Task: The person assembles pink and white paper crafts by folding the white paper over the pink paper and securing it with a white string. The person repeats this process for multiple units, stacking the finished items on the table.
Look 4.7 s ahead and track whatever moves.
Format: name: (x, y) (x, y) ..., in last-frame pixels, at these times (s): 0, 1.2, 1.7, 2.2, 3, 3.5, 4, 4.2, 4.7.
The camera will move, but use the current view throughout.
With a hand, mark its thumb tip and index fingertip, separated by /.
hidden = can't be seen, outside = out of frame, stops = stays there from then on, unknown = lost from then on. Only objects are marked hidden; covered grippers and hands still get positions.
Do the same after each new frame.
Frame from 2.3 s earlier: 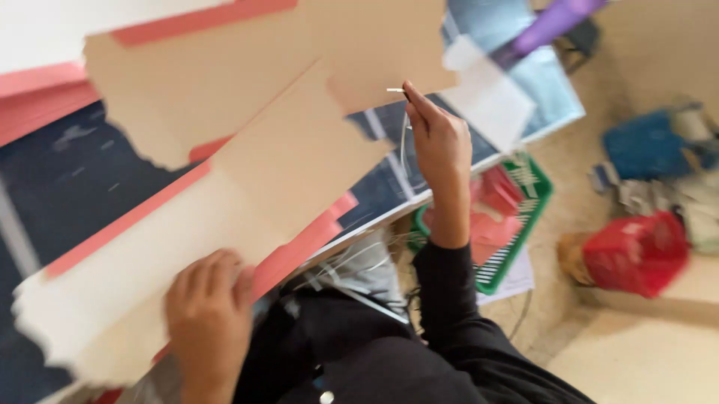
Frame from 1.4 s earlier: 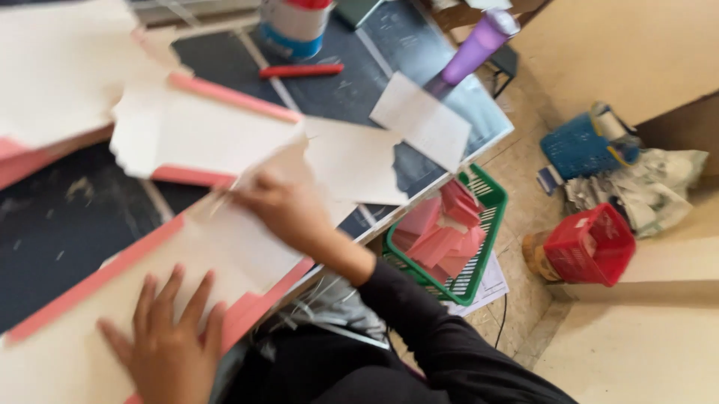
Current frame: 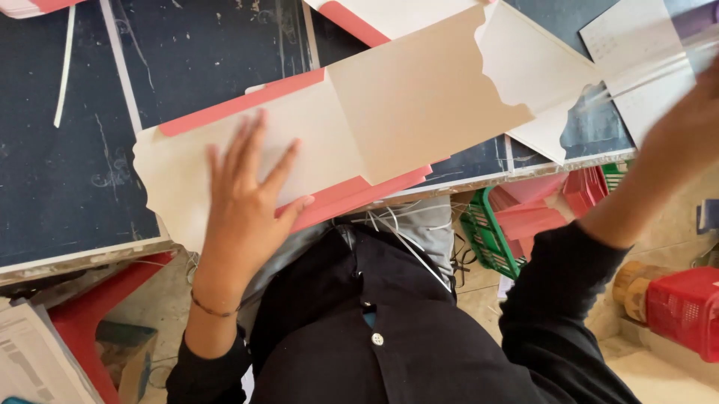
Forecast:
pink and white paper envelope: (337, 135) (333, 140) (347, 173) (347, 173) hidden hidden hidden hidden hidden
pink and white paper envelope: (528, 62) (528, 62) (498, 61) (392, 82) (330, 137) (339, 138) (342, 136) (341, 133) (348, 129)
bunch of white paper strips: (640, 81) (387, 85) (394, 79) (385, 86) (370, 99) (386, 112) (430, 167) (439, 164) hidden
left hand: (310, 200)/(300, 143) (262, 165)/(202, 112) (389, 71)/(383, 45) (372, 107)/(359, 116) (334, 180)/(325, 143) (334, 179)/(326, 142) (335, 178)/(327, 142) (338, 177)/(328, 142) (308, 197)/(287, 127)
right hand: (670, 57)/(656, 47) (363, 107)/(355, 81) (367, 120)/(367, 109) (377, 132)/(383, 118) (394, 105)/(384, 79) (401, 125)/(382, 103) (416, 192)/(403, 168) (411, 190)/(400, 168) (690, 62)/(667, 67)

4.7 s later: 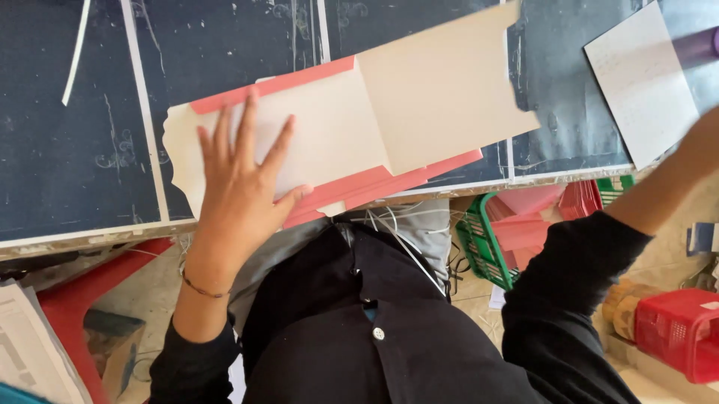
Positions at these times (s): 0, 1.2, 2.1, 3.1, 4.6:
pink and white paper envelope: (354, 123) (332, 132) (327, 134) hidden hidden
pink and white paper envelope: hidden hidden hidden (345, 119) (359, 115)
bunch of white paper strips: hidden (415, 81) (416, 78) (531, 50) hidden
left hand: (309, 190)/(293, 118) (265, 124)/(294, 148) outside (338, 172)/(338, 136) (310, 187)/(310, 122)
right hand: (687, 83)/(665, 86) (383, 96)/(378, 71) (381, 104)/(371, 71) (482, 69)/(464, 52) (706, 63)/(703, 65)

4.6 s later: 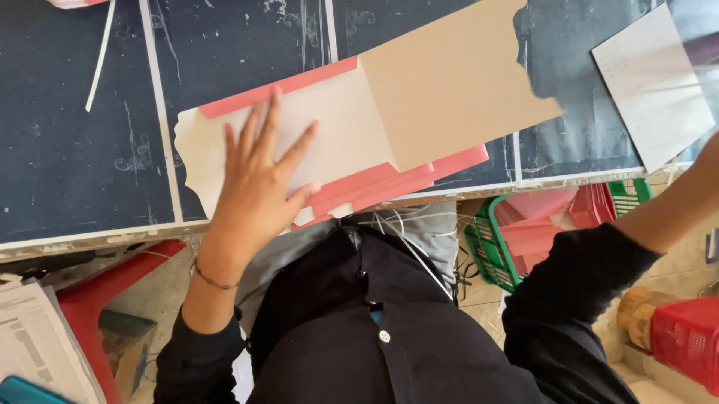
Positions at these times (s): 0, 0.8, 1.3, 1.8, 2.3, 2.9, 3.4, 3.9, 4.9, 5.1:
pink and white paper envelope: (365, 118) (355, 115) (331, 137) (325, 132) (325, 132) hidden hidden hidden hidden hidden
bunch of white paper strips: hidden (434, 60) (418, 69) (412, 65) (403, 62) (394, 60) (399, 59) (439, 120) (536, 64) (556, 52)
left hand: (317, 189)/(318, 125) (332, 167)/(327, 105) (262, 130)/(215, 71) outside (321, 174)/(312, 165) (333, 163)/(329, 136) (334, 165)/(328, 137) (333, 164)/(327, 138) (313, 185)/(280, 105) (313, 183)/(277, 109)
right hand: (716, 62)/(713, 64) (420, 102)/(413, 82) (389, 104)/(375, 79) (381, 106)/(371, 75) (492, 95)/(488, 102) (373, 82)/(365, 59) (378, 78)/(368, 56) (422, 142)/(408, 118) unknown

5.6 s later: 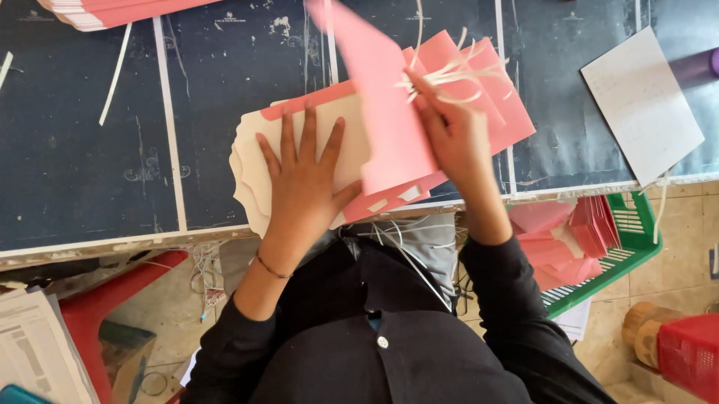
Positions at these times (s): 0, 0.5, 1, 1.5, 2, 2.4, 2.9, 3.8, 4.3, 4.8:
pink and white paper envelope: (371, 129) (332, 148) (335, 150) (335, 150) hidden hidden hidden hidden hidden hidden
pink and white paper envelope: hidden hidden (108, 26) (348, 130) (341, 137) (339, 136) (342, 136) (367, 154) (362, 130) (374, 119)
bunch of white paper strips: (444, 76) (425, 90) (424, 92) (542, 71) (419, 99) (415, 69) (429, 160) (573, 88) (571, 78) (586, 26)
small dark knife: hidden hidden hidden hidden hidden hidden hidden (594, 70) (570, 110) (635, 69)
left hand: (364, 180)/(337, 120) (276, 123)/(238, 69) (250, 14)/(233, 21) (346, 188)/(336, 189) (340, 182)/(346, 160) (336, 185)/(343, 164) (338, 184)/(344, 162) (318, 202)/(277, 129) (332, 190)/(268, 149) (342, 186)/(292, 122)
right hand: (423, 101)/(412, 74) (389, 123)/(379, 98) (395, 128)/(380, 99) (509, 79)/(508, 94) (379, 118)/(372, 97) (396, 86)/(381, 63) (410, 202)/(397, 179) (618, 84)/(613, 60) (586, 85)/(568, 79) (644, 56)/(636, 19)

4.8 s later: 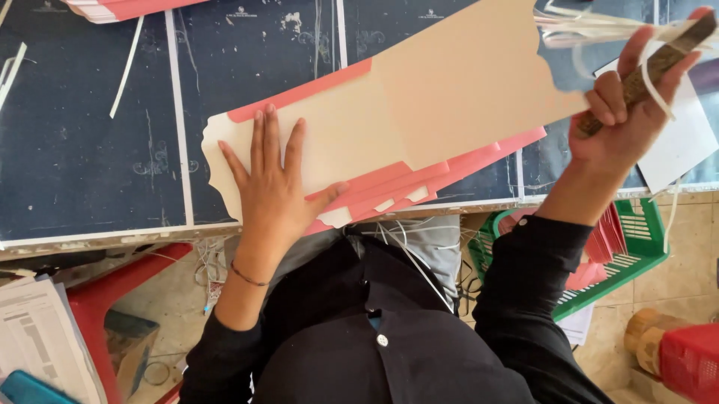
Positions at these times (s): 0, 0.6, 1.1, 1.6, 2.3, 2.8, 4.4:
pink and white paper envelope: (382, 118) (388, 117) (343, 133) (330, 144) (330, 144) hidden hidden
pink and white paper envelope: hidden hidden hidden hidden (336, 118) (368, 136) (364, 138)
bunch of white paper strips: (601, 28) (620, 41) (431, 76) (422, 82) (492, 64) (560, 46) hidden
small dark knife: (649, 73) (587, 51) hidden hidden hidden hidden hidden
left hand: (348, 184)/(300, 119) (354, 181)/(304, 118) (363, 170)/(328, 120) (237, 32)/outside (331, 168)/(314, 156) (351, 183)/(348, 151) (307, 196)/(328, 151)
right hand: (659, 60)/(652, 22) (584, 62)/(564, 36) (392, 102)/(385, 77) (383, 115)/(373, 86) (421, 108)/(432, 106) (577, 91)/(562, 53) unknown

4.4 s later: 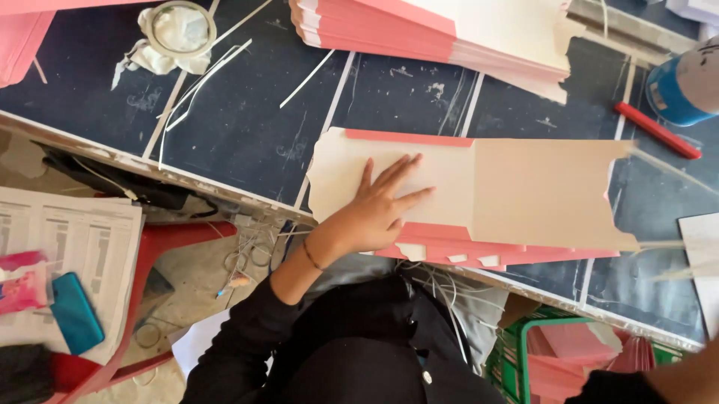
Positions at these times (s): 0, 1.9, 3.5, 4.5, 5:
pink and white paper envelope: (466, 191) (443, 191) hidden hidden hidden
pink and white paper envelope: (461, 22) (497, 17) (491, 181) (536, 188) (553, 182)
bunch of white paper strips: hidden (538, 178) (579, 213) hidden hidden
left hand: (400, 218)/(434, 189) (424, 36)/(405, 27) (443, 220)/(445, 191) (419, 222)/(425, 156) (442, 224)/(440, 157)

